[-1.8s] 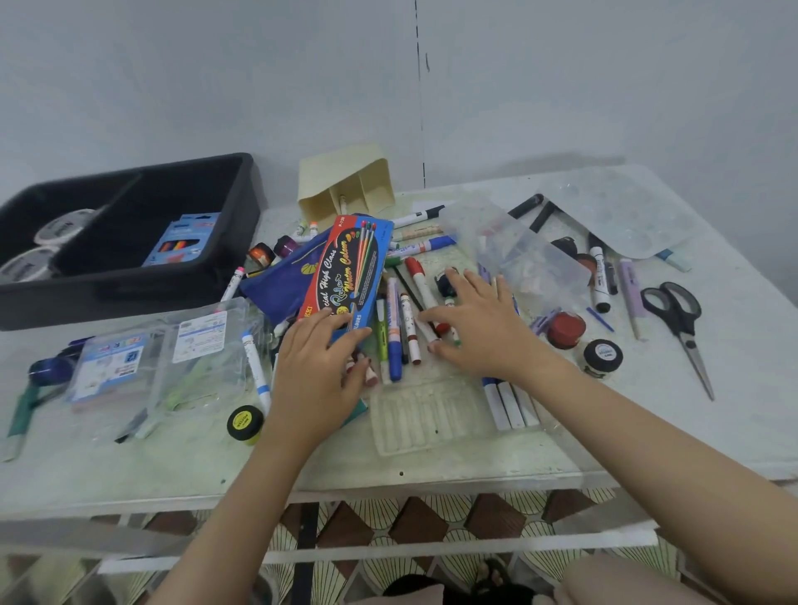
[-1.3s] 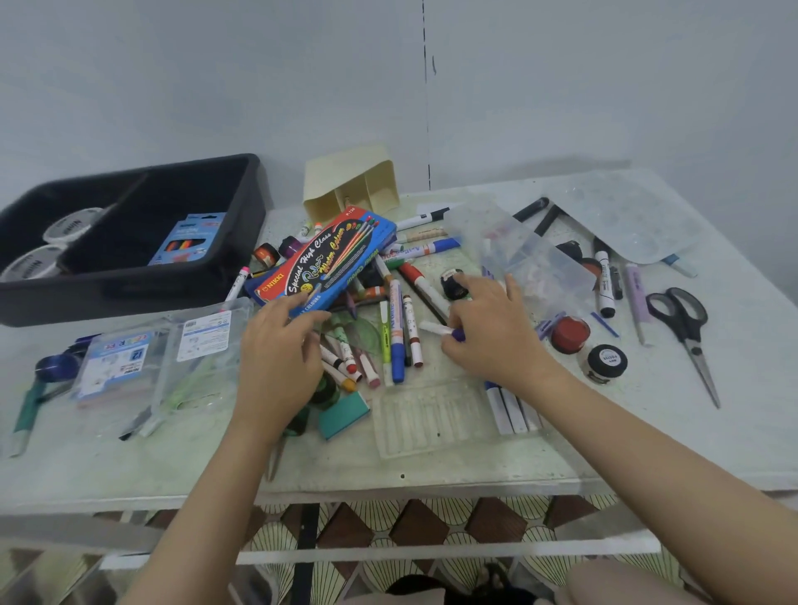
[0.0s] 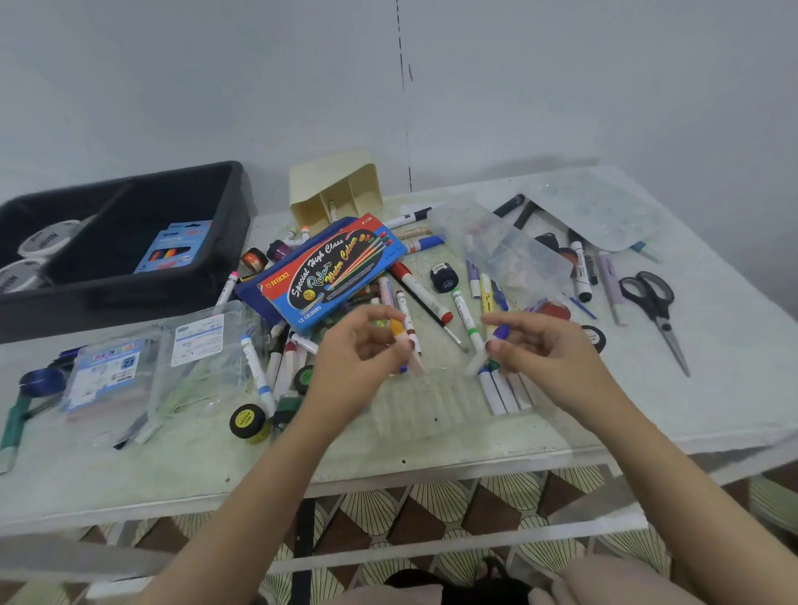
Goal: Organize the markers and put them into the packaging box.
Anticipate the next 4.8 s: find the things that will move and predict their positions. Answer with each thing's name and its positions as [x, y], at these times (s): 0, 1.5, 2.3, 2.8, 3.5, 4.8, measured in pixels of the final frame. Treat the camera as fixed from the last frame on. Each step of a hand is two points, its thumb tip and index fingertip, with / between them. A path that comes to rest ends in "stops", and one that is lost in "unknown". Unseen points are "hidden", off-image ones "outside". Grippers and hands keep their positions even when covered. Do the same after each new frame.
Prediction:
short purple-tipped marker: [487, 349] [475, 392] [477, 399] stops
short amber-tipped marker: [407, 346] [449, 384] [462, 396] [466, 399] [464, 407] [464, 407]
left hand: [408, 344]/[406, 320] [453, 372]/[436, 358] [461, 374]/[463, 357] [472, 395]/[468, 366] [461, 395]/[452, 369] [277, 334]/[272, 331]
right hand: [487, 344]/[481, 318] [472, 403]/[458, 363] [467, 410]/[457, 364] [468, 407]/[457, 363] [465, 395]/[457, 367] [322, 331]/[340, 328]

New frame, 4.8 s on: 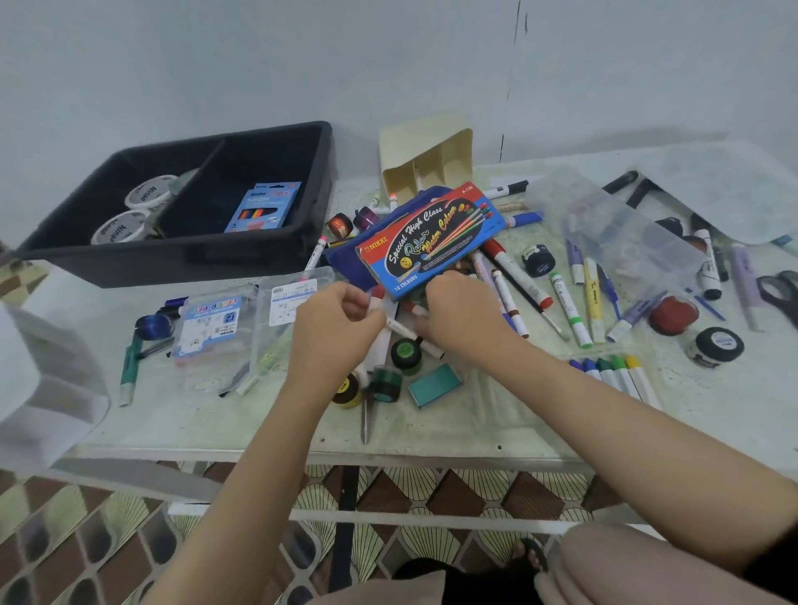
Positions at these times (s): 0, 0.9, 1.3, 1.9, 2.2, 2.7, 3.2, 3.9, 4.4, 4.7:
red and blue marker packaging box: [430, 240] [430, 240] [430, 240] [430, 240] [430, 240] [430, 240] [430, 240] [442, 229] [460, 241] [463, 259]
blue pencil pouch with ball prints: [352, 256] [352, 256] [352, 256] [352, 256] [352, 256] [352, 256] [352, 256] [352, 256] [397, 224] [399, 235]
short orange-red-tipped marker: [420, 312] [557, 391] [552, 400] stops
short dark red-tipped marker: [377, 301] [512, 373] [511, 371] [535, 388] [541, 398] stops
short black-tipped marker: hidden hidden hidden hidden hidden hidden hidden [362, 311] [338, 305] [406, 332]
short cream-tipped marker: hidden hidden hidden hidden hidden hidden hidden hidden [365, 285] [473, 340]
left hand: [378, 304]/[373, 301] [523, 373]/[525, 342] [526, 370]/[520, 335] [549, 385]/[536, 356] [548, 387]/[541, 356] [551, 388]/[547, 369] [509, 365]/[514, 346] [360, 320]/[359, 307] [333, 299]/[328, 287] [401, 324]/[399, 303]
right hand: [416, 304]/[436, 304] [533, 384]/[549, 364] [544, 390]/[540, 378] [550, 402]/[540, 373] [554, 405]/[542, 373] [551, 406]/[540, 371] [544, 407]/[537, 372] [380, 290]/[357, 284] [365, 284]/[364, 280] [468, 328]/[467, 314]

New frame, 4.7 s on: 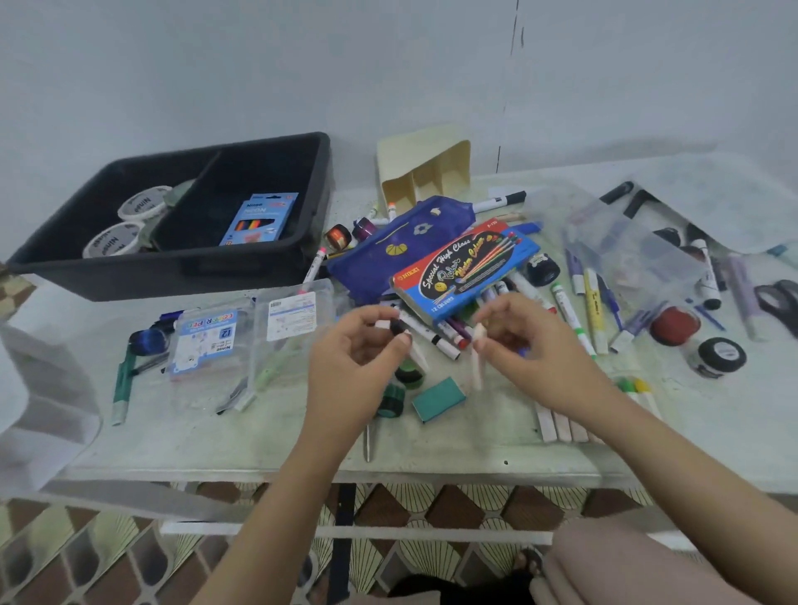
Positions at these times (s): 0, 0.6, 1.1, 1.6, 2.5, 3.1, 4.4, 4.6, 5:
red and blue marker packaging box: [463, 269] [463, 269] [463, 269] [463, 269] [491, 248] [495, 241] [499, 261] stops
blue pencil pouch with ball prints: [397, 246] [397, 246] [397, 246] [397, 246] [413, 236] [405, 224] [557, 258] [549, 256] [549, 256]
short black-tipped marker: [410, 346] [513, 409] [516, 418] stops
short cream-tipped marker: [478, 353] [534, 417] stops
left hand: [406, 339]/[403, 317] [524, 391]/[516, 374] [527, 402]/[519, 373] [521, 398]/[517, 377] [375, 277]/[370, 249] [342, 244]/[342, 222] [370, 324]/[355, 291] [354, 327]/[344, 290] [314, 321]/[308, 287]
right hand: [473, 342]/[473, 328] [523, 399]/[522, 382] [525, 406]/[522, 388] [525, 402]/[524, 396] [474, 297]/[451, 271] [475, 280]/[462, 260] [526, 237]/[525, 206] [483, 281]/[475, 245] [495, 288]/[482, 254]

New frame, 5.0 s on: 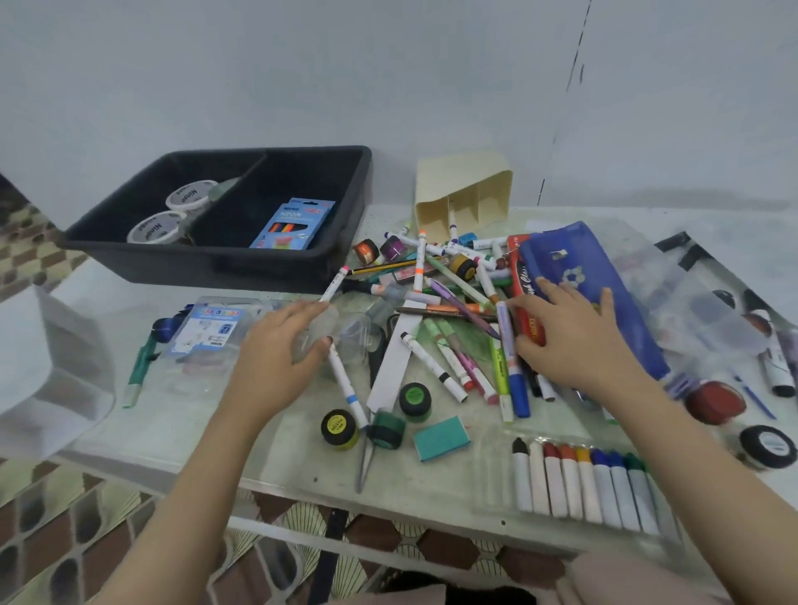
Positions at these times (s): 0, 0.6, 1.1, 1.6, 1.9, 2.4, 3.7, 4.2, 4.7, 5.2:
red and blue marker packaging box: [526, 287] [526, 287] [526, 287] [526, 287] [526, 287] [526, 287] [526, 287] [526, 287] [526, 287] [482, 286]
blue pencil pouch with ball prints: [589, 297] [589, 297] [589, 297] [589, 297] [589, 297] [589, 297] [589, 297] [589, 297] [589, 297] [522, 313]
short brown-tipped marker: hidden hidden [515, 233] [533, 322] [515, 458] [504, 472] stops
short ochre-tipped marker: hidden hidden hidden hidden [478, 268] [493, 394] [491, 475] [495, 467] stops
left hand: [326, 336]/[326, 301] [366, 287]/[379, 269] [433, 275]/[449, 266] [484, 267]/[501, 265] [477, 278]/[492, 244] [495, 391]/[499, 370] [507, 458]/[513, 424] [498, 400]/[515, 384] [513, 332]/[516, 336] [454, 318]/[461, 318]
right hand: [516, 329]/[508, 291] [496, 242]/[512, 238] [503, 222]/[509, 231] [544, 317]/[549, 303] [514, 439]/[521, 416] [487, 456]/[498, 434] [532, 497]/[542, 432] [532, 537]/[542, 435] [545, 497]/[564, 420] [529, 366]/[540, 340]

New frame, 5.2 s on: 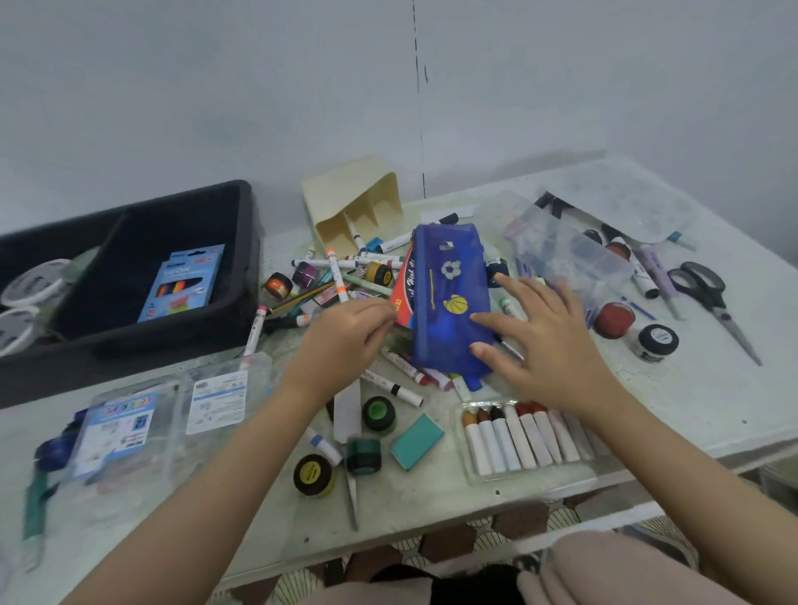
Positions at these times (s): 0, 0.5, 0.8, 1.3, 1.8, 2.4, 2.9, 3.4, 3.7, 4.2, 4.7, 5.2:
red and blue marker packaging box: [407, 284] [390, 301] [395, 294] [369, 303] [348, 348] [365, 344] [354, 332] [326, 368] [327, 378] [343, 385] [340, 381] [352, 372]
blue pencil pouch with ball prints: [450, 297] [459, 288] [478, 287] [492, 278] stops
clear plastic marker tray: [541, 434] [541, 434] [541, 434] [541, 434] [531, 435] [533, 430] [532, 429] [525, 410] [506, 405] [486, 392] [481, 396] [456, 386]
left hand: [392, 322]/[397, 320] [331, 329]/[347, 320] [406, 303]/[383, 271] [345, 350]/[352, 271] [331, 397]/[351, 308] [333, 348]/[399, 296] [383, 381]/[400, 298] [389, 429]/[394, 323] [395, 442]/[394, 329] [415, 435]/[402, 332] [399, 421]/[404, 337] [408, 418]/[415, 326]
right hand: [473, 342]/[472, 316] [463, 354]/[449, 318] [466, 363]/[467, 309] [491, 356]/[484, 324] [519, 494]/[493, 395] [508, 483]/[495, 394] [505, 484]/[493, 393] [493, 465]/[489, 370] [475, 457]/[465, 364] [441, 440]/[443, 348] [484, 450]/[479, 355] [456, 432]/[451, 344]

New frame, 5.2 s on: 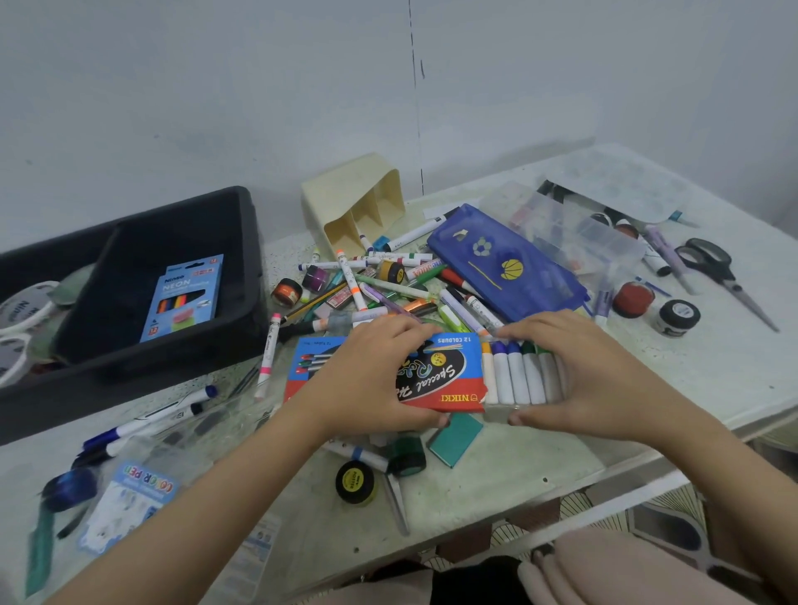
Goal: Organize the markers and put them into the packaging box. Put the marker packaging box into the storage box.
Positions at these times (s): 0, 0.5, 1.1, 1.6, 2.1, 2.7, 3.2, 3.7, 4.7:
red and blue marker packaging box: [387, 372] [352, 376] [353, 373] [405, 356] [422, 368] [225, 317] [149, 269] [180, 293] [168, 294]
clear plastic marker tray: [493, 377] [461, 377] [462, 367] hidden hidden hidden hidden hidden hidden
left hand: [451, 413]/[445, 320] [419, 416]/[414, 326] [422, 411]/[409, 315] [478, 384]/[437, 297] [405, 350]/[428, 330] [207, 317]/[212, 284] [97, 348]/[68, 314] [105, 342]/[50, 307] [112, 343]/[75, 308]
right hand: [506, 421]/[486, 334] [484, 416]/[481, 311] [439, 405]/[440, 311] [471, 331]/[471, 284] [484, 306]/[473, 262] [263, 328]/[267, 271] [182, 263]/[166, 266] [198, 306]/[190, 310] [212, 272]/[202, 260]

